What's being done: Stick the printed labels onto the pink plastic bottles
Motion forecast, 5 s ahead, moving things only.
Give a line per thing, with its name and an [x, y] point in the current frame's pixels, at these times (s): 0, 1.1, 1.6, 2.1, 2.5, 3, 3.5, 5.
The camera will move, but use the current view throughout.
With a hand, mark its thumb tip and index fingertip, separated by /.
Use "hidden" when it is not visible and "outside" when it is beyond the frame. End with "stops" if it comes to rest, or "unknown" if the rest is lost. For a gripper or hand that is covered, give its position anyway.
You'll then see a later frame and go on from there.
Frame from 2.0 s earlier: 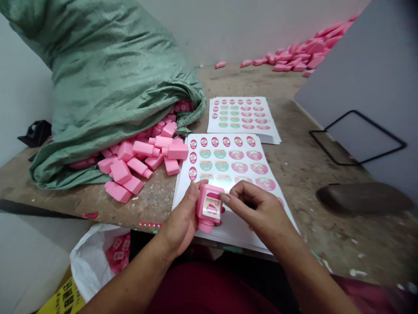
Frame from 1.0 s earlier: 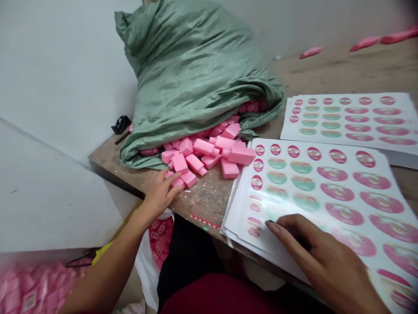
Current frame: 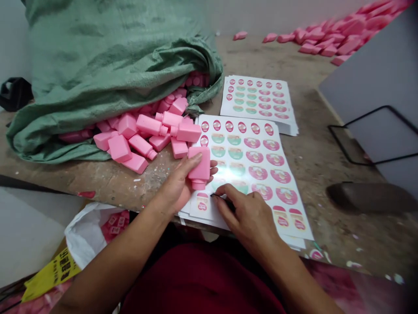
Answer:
pink plastic bottle: [199, 167] [199, 168] [219, 183] [226, 193] [227, 195] [147, 226] hidden hidden
pink plastic bottle: [119, 147] [119, 147] [119, 147] [119, 147] [119, 147] [119, 147] [123, 148] [206, 148]
black pen-like peeling tool: [225, 201] [220, 199] [268, 192] [266, 190] [264, 190] [258, 194] [228, 199] [233, 185]
pink and cream printed label: [202, 203] [202, 203] [225, 193] [225, 191] [226, 194] [150, 220] hidden hidden
left hand: [202, 154]/[206, 153] [201, 157]/[203, 154] [215, 159]/[215, 158] [212, 163]/[221, 166] [231, 179]/[221, 168] [158, 245]/[152, 195] [136, 166]/[147, 152] [213, 147]/[212, 139]
right hand: [218, 195]/[216, 198] [209, 192]/[218, 200] [236, 182]/[249, 196] [236, 182]/[247, 194] [236, 182]/[247, 194] [231, 185]/[236, 192] [220, 195]/[221, 199] [223, 179]/[222, 182]

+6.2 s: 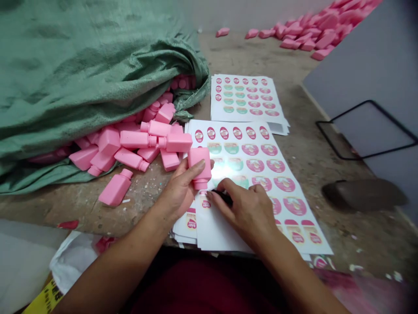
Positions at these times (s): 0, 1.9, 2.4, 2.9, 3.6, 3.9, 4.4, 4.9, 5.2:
pink plastic bottle: [200, 167] [148, 279] hidden hidden hidden hidden hidden hidden hidden
pink plastic bottle: [116, 189] [116, 189] [112, 197] [191, 199] [251, 201] [252, 202] [251, 202] [247, 201] [245, 200]
black pen-like peeling tool: [223, 197] [257, 242] [359, 279] outside [289, 236] [283, 233] [281, 233] [274, 227] [313, 238]
pink and cream printed label: [206, 201] [157, 246] hidden hidden hidden hidden hidden hidden hidden
pink and cream printed label: [295, 240] [295, 240] [295, 240] [295, 240] [295, 240] [295, 240] [295, 240] [295, 240] [265, 230]
left hand: [204, 161]/[205, 153] [165, 276]/[165, 232] [122, 201]/[112, 190] [197, 192]/[183, 168] [264, 195]/[245, 182] [268, 198]/[243, 180] [265, 199]/[245, 181] [258, 195]/[242, 180] [258, 193]/[240, 179]
right hand: [213, 190]/[219, 195] [231, 269]/[233, 254] unknown

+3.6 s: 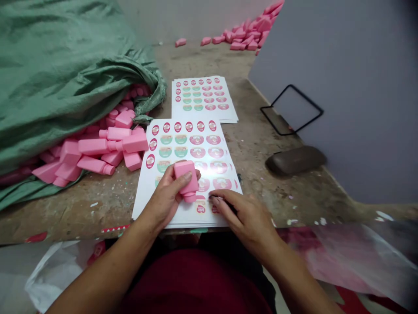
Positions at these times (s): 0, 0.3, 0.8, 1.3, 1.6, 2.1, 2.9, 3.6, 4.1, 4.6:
pink plastic bottle: [186, 179] [186, 180] [187, 180] [186, 180] [184, 179] [196, 199] [179, 217] hidden hidden hidden
pink plastic bottle: [95, 165] [95, 165] [95, 165] [95, 165] [95, 165] [95, 165] [95, 165] [93, 167] [166, 184] [205, 177]
black pen-like peeling tool: [227, 204] [223, 203] [223, 203] [219, 200] [237, 200] [241, 196] [209, 195] [225, 187] [237, 205] [241, 206]
pink and cream printed label: [201, 205] [201, 205] [201, 205] [201, 205] [204, 202] [202, 205] [181, 213] hidden hidden hidden
left hand: [194, 172]/[189, 166] [194, 173]/[188, 165] [194, 175]/[189, 166] [191, 173]/[187, 165] [191, 171]/[186, 165] [180, 170]/[198, 173] [194, 231]/[186, 192] [106, 166]/[101, 164] [175, 178]/[171, 168] [207, 172]/[208, 167]
right hand: [219, 199]/[212, 198] [214, 197]/[215, 202] [212, 196]/[217, 204] [208, 194]/[216, 200] [214, 194]/[228, 204] [209, 191]/[228, 203] [191, 197]/[203, 189] [220, 183]/[218, 185] [224, 200]/[224, 201] [230, 200]/[229, 203]

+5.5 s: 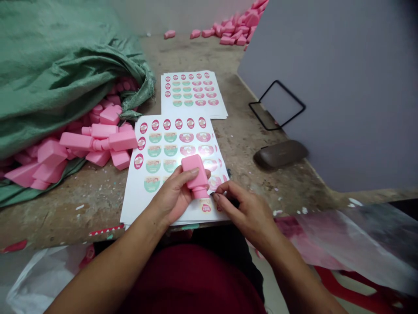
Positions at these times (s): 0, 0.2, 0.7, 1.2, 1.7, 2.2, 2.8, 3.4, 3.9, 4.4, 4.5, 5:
pink plastic bottle: [195, 174] [195, 175] [196, 175] [195, 176] [193, 174] [192, 173] [189, 172] [194, 175] [198, 196] [197, 195] [197, 195] [177, 211]
black pen-like peeling tool: [231, 201] [228, 200] [233, 199] [226, 200] [229, 200] [226, 201] [233, 198] [256, 193] [241, 192] [236, 188] [235, 189] [214, 187]
pink and cream printed label: [206, 205] [206, 205] [206, 205] [206, 205] [206, 205] [206, 205] [206, 205] [218, 195] [203, 196] [203, 195] [202, 195] [179, 206]
left hand: [198, 170]/[200, 163] [198, 171]/[200, 162] [198, 171]/[200, 161] [199, 171]/[200, 161] [195, 169]/[198, 161] [193, 167]/[196, 159] [192, 164]/[194, 161] [198, 168]/[195, 162] [186, 164]/[204, 171] [204, 182]/[201, 171] [206, 185]/[200, 171] [190, 225]/[180, 190]
right hand: [216, 195]/[217, 199] [218, 194]/[218, 197] [217, 194]/[217, 197] [217, 193]/[218, 197] [217, 195]/[218, 197] [215, 196]/[217, 198] [218, 193]/[225, 198] [227, 186]/[240, 197] [210, 185]/[218, 194] [209, 183]/[217, 192] [210, 183]/[218, 191] [193, 187]/[202, 181]

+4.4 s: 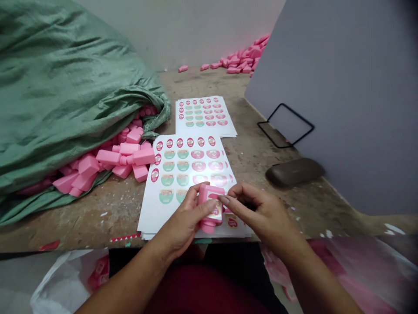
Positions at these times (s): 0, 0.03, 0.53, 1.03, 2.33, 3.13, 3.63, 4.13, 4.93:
pink plastic bottle: [210, 208] [210, 208] [191, 221] hidden hidden hidden hidden hidden hidden
pink plastic bottle: [140, 173] [140, 173] [140, 173] [140, 173] [215, 185] stops
black pen-like peeling tool: [247, 203] [246, 204] [225, 200] [250, 191] [255, 218] [255, 216] [258, 215] [254, 216] [251, 215]
pink and cream printed label: [215, 208] [215, 208] [193, 217] hidden hidden hidden hidden hidden hidden
left hand: [216, 195]/[213, 185] [218, 198]/[212, 186] [204, 234]/[194, 202] [118, 206]/[128, 193] [226, 183]/[224, 177] [221, 183]/[220, 176] [222, 183]/[221, 176] [221, 183]/[220, 177] [217, 180]/[221, 177]
right hand: [221, 196]/[229, 206] [221, 196]/[229, 206] [206, 200]/[214, 195] [236, 191]/[239, 189] [245, 211]/[242, 215] [243, 211]/[243, 214] [242, 210]/[241, 212] [242, 209]/[242, 213] [238, 209]/[241, 214]

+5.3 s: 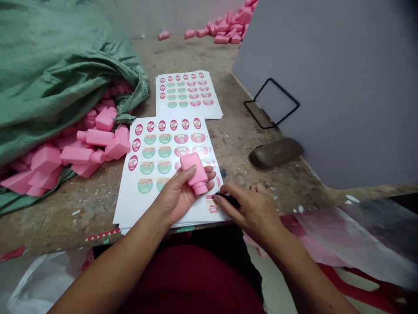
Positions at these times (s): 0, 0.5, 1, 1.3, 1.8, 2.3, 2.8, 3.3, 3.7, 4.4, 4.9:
pink plastic bottle: [195, 172] [196, 173] [195, 174] [196, 173] [199, 179] [196, 203] [196, 203] [194, 202] [181, 212] hidden hidden
black pen-like peeling tool: [229, 200] [259, 197] [235, 202] [231, 201] [263, 193] [237, 194] [233, 190] [228, 181] [212, 181] [207, 219] [209, 213]
pink and cream printed label: [212, 205] [212, 205] [212, 205] [212, 205] [221, 199] [200, 201] [199, 199] [195, 197] [180, 207] hidden hidden
left hand: [196, 166]/[201, 161] [198, 168]/[200, 163] [199, 169]/[202, 163] [200, 169]/[203, 163] [202, 169]/[203, 164] [189, 178]/[202, 182] [191, 180]/[202, 184] [204, 197]/[203, 183] [197, 217]/[190, 190] [56, 262]/[68, 235] [110, 184]/[117, 175]
right hand: [217, 195]/[221, 199] [234, 193]/[237, 196] [222, 196]/[223, 197] [218, 197]/[222, 199] [231, 188]/[242, 193] [209, 190]/[213, 196] [206, 187]/[214, 194] [211, 179]/[213, 182] [190, 184]/[201, 173] [201, 218]/[195, 212] [204, 212]/[193, 211]

